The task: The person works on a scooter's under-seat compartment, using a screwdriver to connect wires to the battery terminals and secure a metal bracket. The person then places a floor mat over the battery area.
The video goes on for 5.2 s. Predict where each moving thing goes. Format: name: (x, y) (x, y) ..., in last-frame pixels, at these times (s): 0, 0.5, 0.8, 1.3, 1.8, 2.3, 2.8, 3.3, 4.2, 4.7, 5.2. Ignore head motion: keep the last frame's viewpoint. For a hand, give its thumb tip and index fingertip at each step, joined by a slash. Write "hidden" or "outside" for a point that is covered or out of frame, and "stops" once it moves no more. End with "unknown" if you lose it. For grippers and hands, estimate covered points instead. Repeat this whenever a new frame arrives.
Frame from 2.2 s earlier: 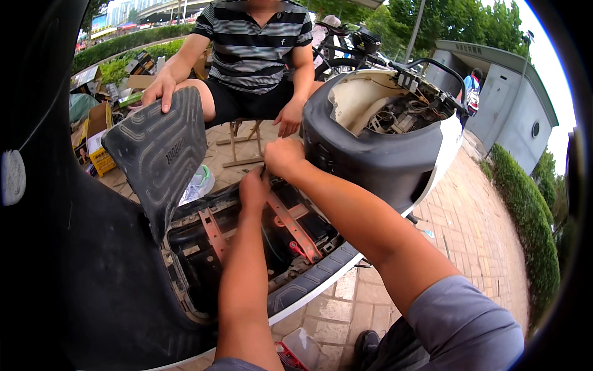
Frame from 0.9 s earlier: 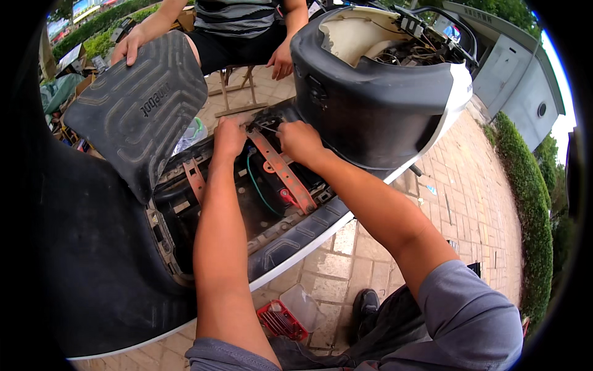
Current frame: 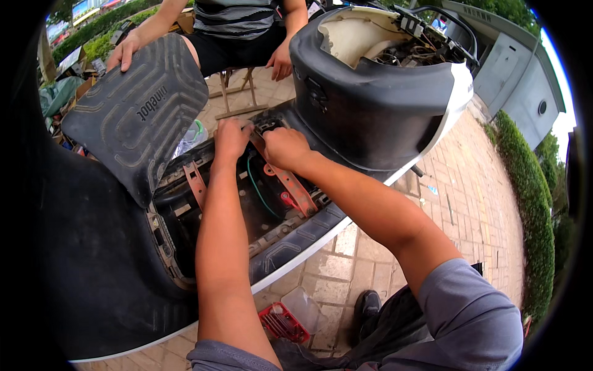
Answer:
metal hex key: (259, 135) (270, 151) (256, 148) (234, 142) (213, 137) (208, 131) (225, 127) (223, 134) (235, 134) (227, 131) (224, 133)
left hand: (251, 125)/(249, 123) (270, 142)/(244, 129) (254, 149)/(242, 154) (242, 151)/(230, 146) (215, 141)/(205, 136) (206, 133)/(194, 133) (226, 129)/(226, 123) (227, 133)/(221, 136) (236, 133)/(229, 140) (228, 131)/(224, 138) (224, 133)/(217, 137)
right hand: (270, 149)/(273, 147) (271, 163)/(274, 165) (249, 177)/(252, 174) (307, 207)/(304, 202) (308, 216)/(311, 207) (306, 221)/(314, 215) (303, 219)/(305, 209) (302, 218)/(304, 208) (300, 217)/(304, 213) stops

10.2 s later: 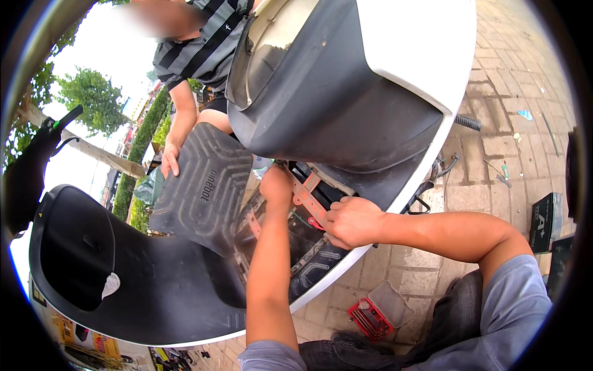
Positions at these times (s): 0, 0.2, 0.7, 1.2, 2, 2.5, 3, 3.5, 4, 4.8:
metal hex key: hidden hidden hidden hidden hidden hidden (258, 159) (354, 286) (357, 314) hidden
left hand: (284, 167)/(281, 172) (283, 168)/(280, 173) (279, 170)/(277, 175) (278, 171)/(273, 177) (276, 169)/(271, 170) (275, 169)/(270, 170) (267, 164)/(261, 166) (348, 298)/(343, 290) (360, 320)/(358, 319) (374, 335)/(376, 332)
right hand: (331, 238)/(339, 228) (331, 237)/(340, 229) (331, 238)/(340, 229) (331, 236)/(342, 232) (333, 237)/(343, 231) (334, 238)/(343, 233) (334, 239)/(337, 228) (346, 252)/(345, 246) (391, 310)/(398, 308) (386, 308)/(396, 305)

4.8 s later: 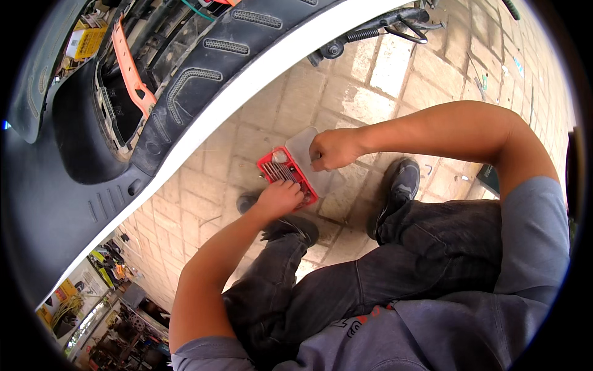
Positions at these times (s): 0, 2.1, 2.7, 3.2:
red tool case with translucent lid: (295, 172) (299, 171) (321, 168) (315, 165)
left hand: (292, 201)/(293, 197) (287, 185)/(290, 181) (305, 170)/(306, 167) (285, 159)/(297, 160)
right hand: (313, 169)/(326, 167) (313, 172)/(312, 173) (317, 161)/(324, 158) (308, 148)/(312, 153)

